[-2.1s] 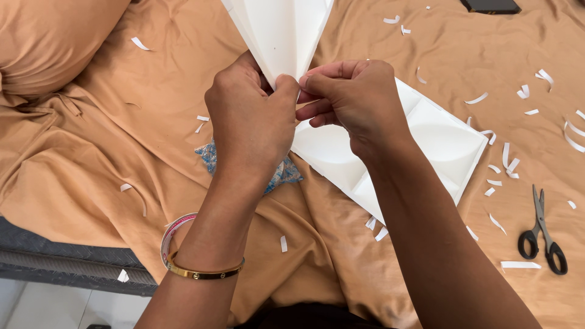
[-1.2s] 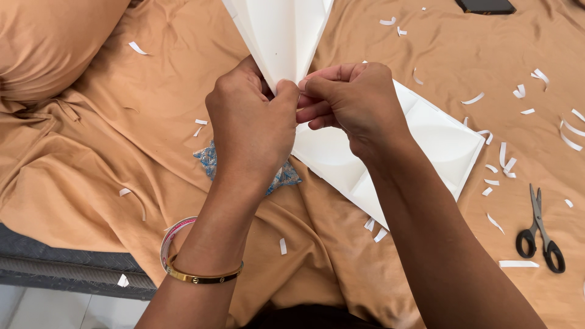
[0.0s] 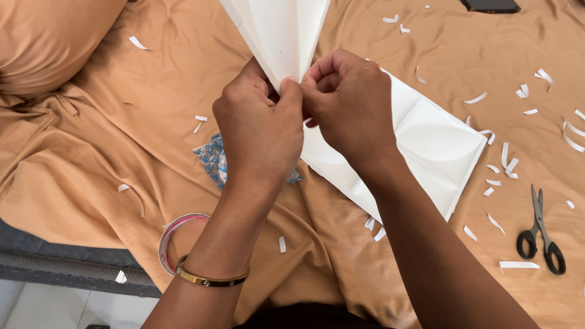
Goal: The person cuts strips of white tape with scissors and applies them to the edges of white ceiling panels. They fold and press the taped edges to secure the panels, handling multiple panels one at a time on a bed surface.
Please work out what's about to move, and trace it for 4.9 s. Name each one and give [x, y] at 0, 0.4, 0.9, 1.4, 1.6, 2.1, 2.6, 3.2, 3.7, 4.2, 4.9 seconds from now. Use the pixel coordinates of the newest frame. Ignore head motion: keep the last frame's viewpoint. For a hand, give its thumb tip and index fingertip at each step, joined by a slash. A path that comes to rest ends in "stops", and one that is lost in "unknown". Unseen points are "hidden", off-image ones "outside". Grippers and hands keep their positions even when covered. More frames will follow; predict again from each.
white embossed ceiling panel: [279, 25] [279, 22] [275, 20] [276, 25] [278, 26] [268, 23] [272, 13] [286, 13] [258, 12] [264, 19] [356, 16]
curled white tape backing strip: hidden hidden hidden hidden hidden hidden hidden [320, 73] [358, 83] [295, 295] [295, 295]
left hand: [287, 78]/[296, 69] [288, 72]/[295, 80] [286, 69]/[287, 74] [286, 71]/[289, 73] [286, 73]/[289, 76] [273, 69]/[273, 74] [283, 75]/[282, 78] [291, 71]/[291, 77] [255, 60]/[257, 52] [222, 68]/[238, 62] [296, 3]/[309, 7]
right hand: [299, 76]/[309, 88] [308, 77]/[314, 84] [308, 76]/[311, 82] [302, 73]/[307, 79] [298, 77]/[308, 83] [324, 65]/[325, 76] [298, 79]/[307, 85] [317, 76]/[330, 81] [356, 102]/[359, 111] [380, 55]/[357, 61] [413, 31]/[412, 38]

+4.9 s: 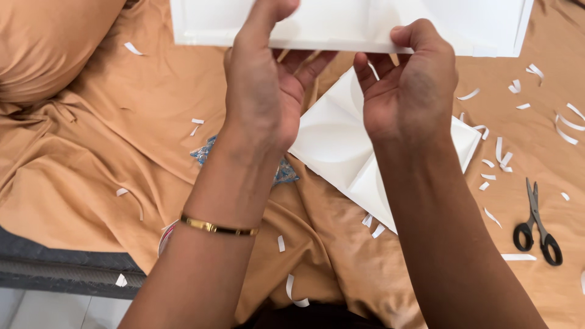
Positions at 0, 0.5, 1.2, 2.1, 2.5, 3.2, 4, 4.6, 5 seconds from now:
white embossed ceiling panel: [347, 14] [263, 11] [272, 24] [271, 28] [272, 25] [271, 23] [271, 34] [276, 26] [271, 25]
left hand: [286, 3]/[299, 7] [279, 20]/[278, 23] [282, 48]/[284, 57] [281, 48]/[288, 74] [285, 43]/[300, 63] [287, 34]/[299, 67] [292, 50]/[310, 72] [289, 49]/[297, 66] [293, 45]/[294, 53]
right hand: [406, 28]/[405, 35] [333, 52]/[318, 68] [305, 62]/[294, 82] [311, 63]/[299, 85] [310, 58]/[299, 77] [316, 54]/[305, 75] [311, 59]/[307, 76] [319, 59]/[323, 64] [320, 62]/[319, 50]

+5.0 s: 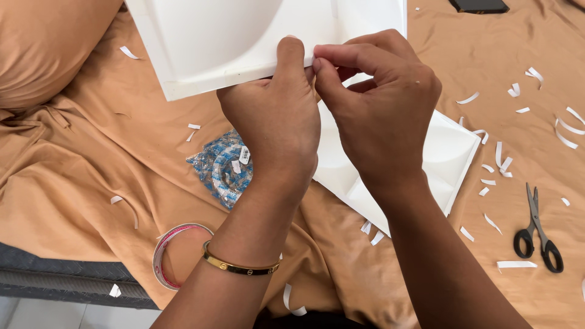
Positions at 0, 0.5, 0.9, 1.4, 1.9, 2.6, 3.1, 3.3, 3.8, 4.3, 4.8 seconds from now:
white embossed ceiling panel: [270, 20] [273, 16] [276, 17] [288, 21] [293, 23] [295, 21] [297, 20] [290, 18] [220, 19] [281, 38] [305, 30]
thin white tape backing strip: hidden hidden hidden hidden hidden hidden [324, 84] [363, 83] [409, 150] [359, 222] [359, 222]
left hand: [292, 42]/[293, 50] [286, 39]/[286, 82] [298, 37]/[303, 40] [302, 45]/[304, 72] [298, 46]/[298, 49] [302, 51]/[298, 54] [303, 53]/[300, 62] [295, 47]/[294, 45] [201, 42]/[206, 45] [214, 61]/[224, 60] [343, 79]/[346, 79]
right hand: [321, 59]/[319, 48] [313, 71]/[311, 59] [331, 63]/[332, 52] [329, 69]/[325, 62] [323, 68]/[321, 66] [323, 82]/[331, 78] [326, 88]/[338, 85] [342, 72]/[360, 73] [429, 124]/[427, 138] [369, 86]/[366, 65] [390, 48]/[399, 30]

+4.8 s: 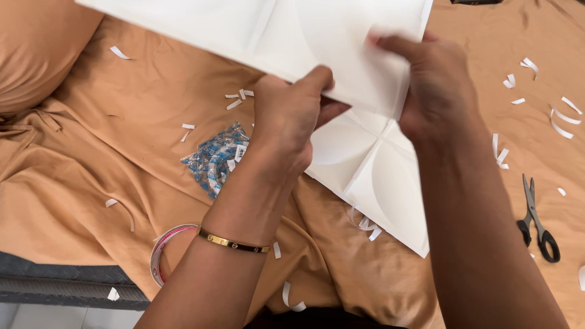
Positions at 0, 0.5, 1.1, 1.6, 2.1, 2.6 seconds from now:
white embossed ceiling panel: [292, 27] [302, 20] [302, 21] [304, 22] [300, 23] [306, 21]
left hand: [332, 75]/[336, 75] [310, 36]/[307, 59] [311, 52]/[299, 70] [313, 63]/[304, 78] [313, 62]/[305, 76] [315, 58]/[304, 52]
right hand: [377, 42]/[386, 24] [346, 72]/[348, 57] [337, 81]/[336, 75] [339, 89]/[340, 85] [336, 96]/[343, 94] [337, 90]/[346, 92]

